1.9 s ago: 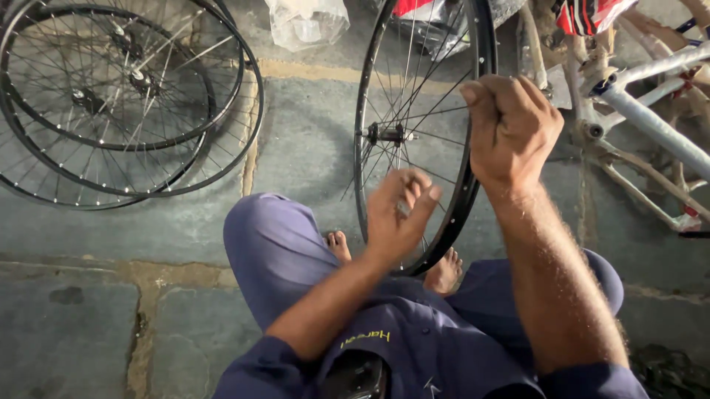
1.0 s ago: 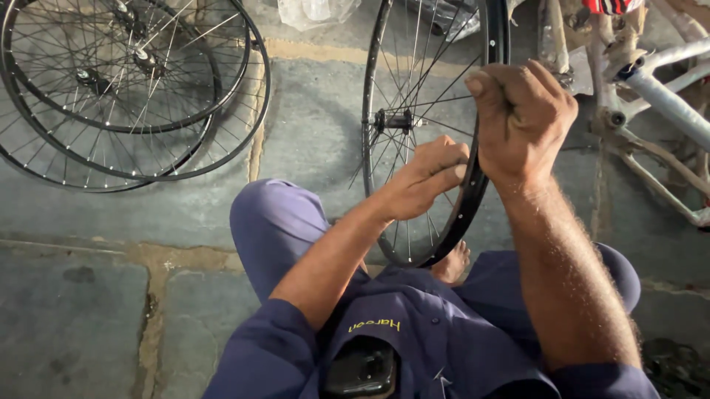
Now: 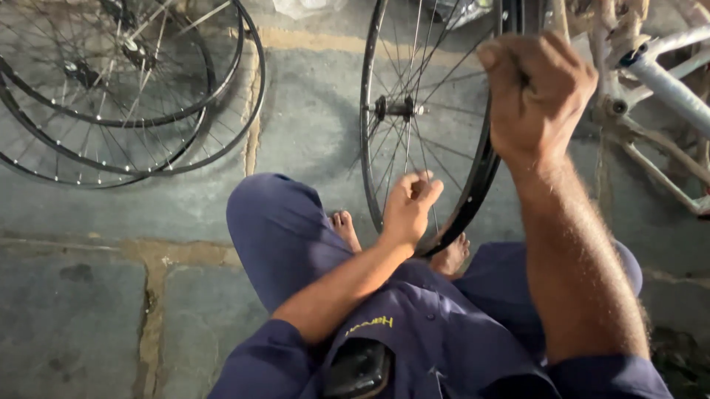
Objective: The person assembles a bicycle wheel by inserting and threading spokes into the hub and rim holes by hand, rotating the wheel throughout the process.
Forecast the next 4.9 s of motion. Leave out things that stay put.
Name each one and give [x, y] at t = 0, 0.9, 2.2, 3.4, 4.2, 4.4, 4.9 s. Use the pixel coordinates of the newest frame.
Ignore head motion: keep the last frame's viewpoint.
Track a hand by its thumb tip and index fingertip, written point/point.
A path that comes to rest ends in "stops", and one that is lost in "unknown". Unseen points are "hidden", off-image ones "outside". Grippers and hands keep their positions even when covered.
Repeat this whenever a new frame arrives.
left hand: [438, 180]/[429, 176] [461, 174]/[461, 168] [460, 175]/[460, 165] [460, 170]/[459, 156] [464, 171]/[463, 159] [472, 159]/[468, 160] [385, 133]/[375, 133]
right hand: [487, 48]/[494, 56] [499, 175]/[498, 181] [479, 193]/[513, 174] [472, 85]/[520, 68] [473, 86]/[519, 66] [478, 78]/[527, 55] [470, 61]/[523, 39]

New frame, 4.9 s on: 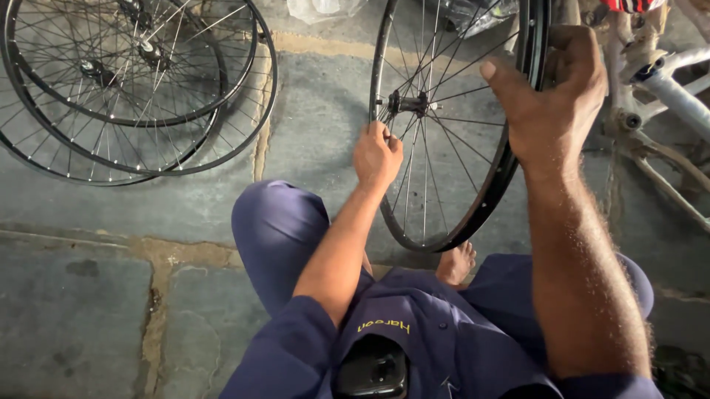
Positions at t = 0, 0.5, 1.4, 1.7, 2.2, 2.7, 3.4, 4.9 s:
black spoked bicycle wheel: [440, 105] [438, 106] [450, 103] [458, 106] [461, 108] [459, 107] [449, 102] [447, 107]
left hand: [395, 137]/[385, 136] [396, 118]/[386, 123] [395, 129]/[390, 126] [433, 190]/[407, 198] [460, 198]/[465, 196] [478, 169]/[472, 167] [470, 166]/[465, 164] [467, 171]/[462, 163]
right hand: [488, 68]/[542, 47] [474, 77]/[521, 58] [511, 75]/[560, 57] [519, 66]/[573, 49] [543, 53]/[555, 61] [497, 211]/[491, 204] [515, 209]/[513, 204] [481, 222]/[471, 213]

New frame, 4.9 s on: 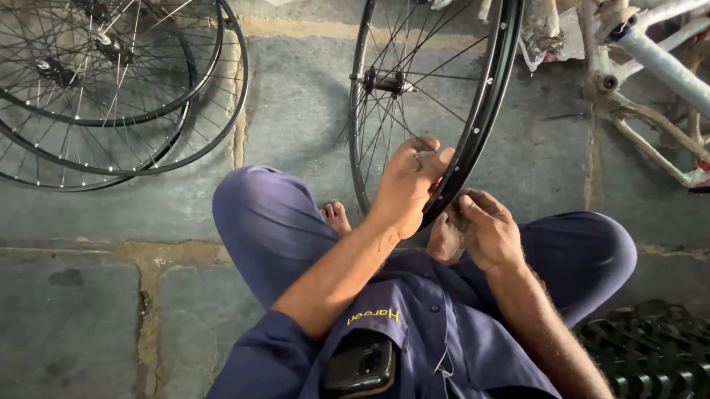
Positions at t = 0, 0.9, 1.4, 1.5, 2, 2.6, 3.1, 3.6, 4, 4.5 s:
black spoked bicycle wheel: [422, 86] [419, 87] [427, 85] [428, 83] [428, 86] [421, 87] [418, 88] [418, 88] [419, 87] [355, 104]
handful of small silver spoke nipples: hidden hidden hidden hidden hidden hidden hidden [474, 173] [492, 182] hidden
left hand: [446, 151]/[441, 143] [441, 149]/[437, 137] [428, 174]/[409, 155] [419, 169]/[410, 156] [433, 180]/[435, 181] [451, 145]/[450, 143] [453, 145]/[451, 141] [451, 146]/[453, 141] [453, 149]/[453, 145] [367, 160]/[369, 151]
right hand: [465, 203]/[455, 194] [472, 197]/[468, 189] [466, 174]/[473, 165] [468, 165]/[476, 158] [469, 153]/[472, 147] [485, 191]/[481, 181] [506, 193]/[506, 186] [472, 181]/[480, 168] [467, 171]/[485, 162] [563, 184]/[571, 196]

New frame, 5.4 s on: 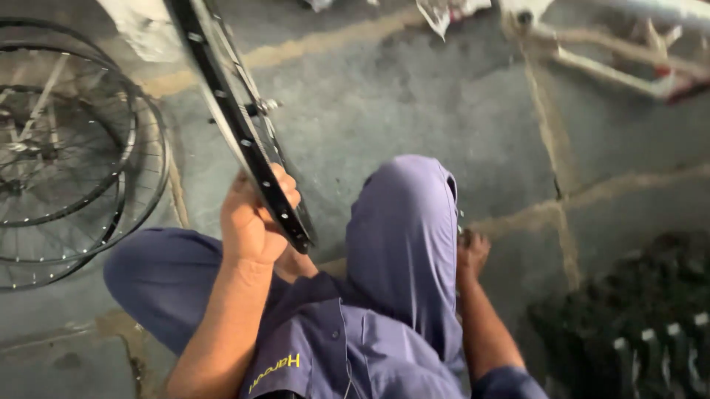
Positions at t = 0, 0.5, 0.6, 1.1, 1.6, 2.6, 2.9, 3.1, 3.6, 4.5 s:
black spoked bicycle wheel: [242, 107] [201, 118] [206, 116] [210, 116] [211, 116] [257, 148] [255, 152] [258, 154] [248, 140] [236, 146]
left hand: [259, 172]/[264, 175] [232, 186]/[239, 180] [236, 184]/[244, 180] [240, 176]/[249, 173] [237, 172]/[248, 168] [243, 156]/[251, 158] [239, 162]/[250, 163] [242, 166]/[255, 163] [232, 159]/[244, 163] [214, 162]/[236, 164]
right hand: [461, 231]/[470, 227] [454, 227]/[471, 211] [448, 224]/[461, 206] [442, 231]/[446, 210] [454, 244]/[456, 228] [481, 215]/[472, 216] [456, 223]/[458, 221] [452, 224]/[456, 227] [471, 220]/[472, 215] [413, 194]/[412, 194]

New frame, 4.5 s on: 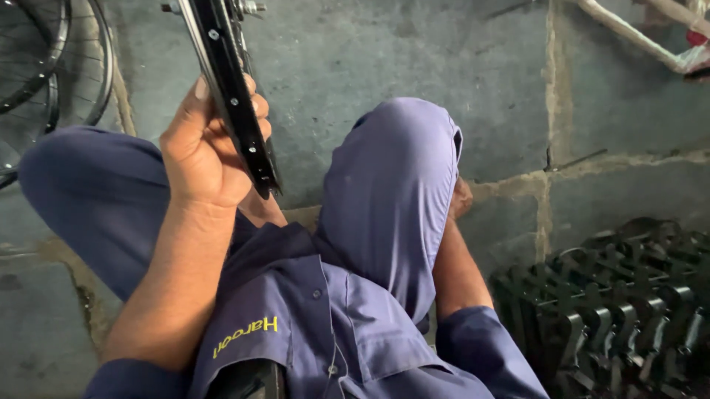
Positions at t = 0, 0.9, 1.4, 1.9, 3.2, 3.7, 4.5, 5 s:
black spoked bicycle wheel: [230, 61] [270, 88] [244, 70] [281, 70] [215, 19] [206, 23] outside [305, 17]
left hand: [198, 77]/[227, 86] [238, 76]/[263, 83] [234, 89]/[253, 80] [307, 126]/[317, 123] [246, 56]/[242, 62] [249, 85]/[241, 84] [314, 152]/[318, 139] [342, 107]/[347, 105]
right hand: [410, 156]/[410, 157] [461, 202]/[464, 200] [446, 178]/[442, 180] [569, 229]/[550, 221] outside outside outside [402, 159]/[403, 159]

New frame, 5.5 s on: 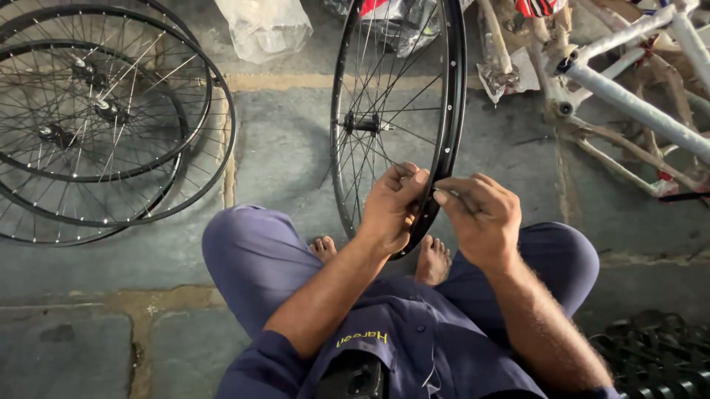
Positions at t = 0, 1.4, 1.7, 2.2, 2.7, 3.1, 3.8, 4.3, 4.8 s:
black spoked bicycle wheel: [392, 120] [377, 122] [379, 124] [378, 122] [379, 118] [386, 113] [385, 119] stops
handful of small silver spoke nipples: hidden hidden [447, 232] [451, 206] [456, 173] [467, 161] [461, 182] [457, 196] hidden
left hand: [420, 171]/[415, 171] [405, 171]/[401, 164] [407, 169]/[403, 163] [408, 163]/[407, 152] [396, 180]/[377, 173] [402, 184]/[408, 187] [413, 173]/[417, 168] [413, 176]/[415, 168] [408, 185]/[410, 173]
right hand: [440, 193]/[444, 181] [434, 231]/[429, 225] [445, 212]/[444, 211] [440, 188]/[440, 184] [431, 173]/[435, 167] [444, 159]/[455, 156] [427, 196]/[430, 183] [430, 196]/[442, 188] [462, 183]/[444, 199]

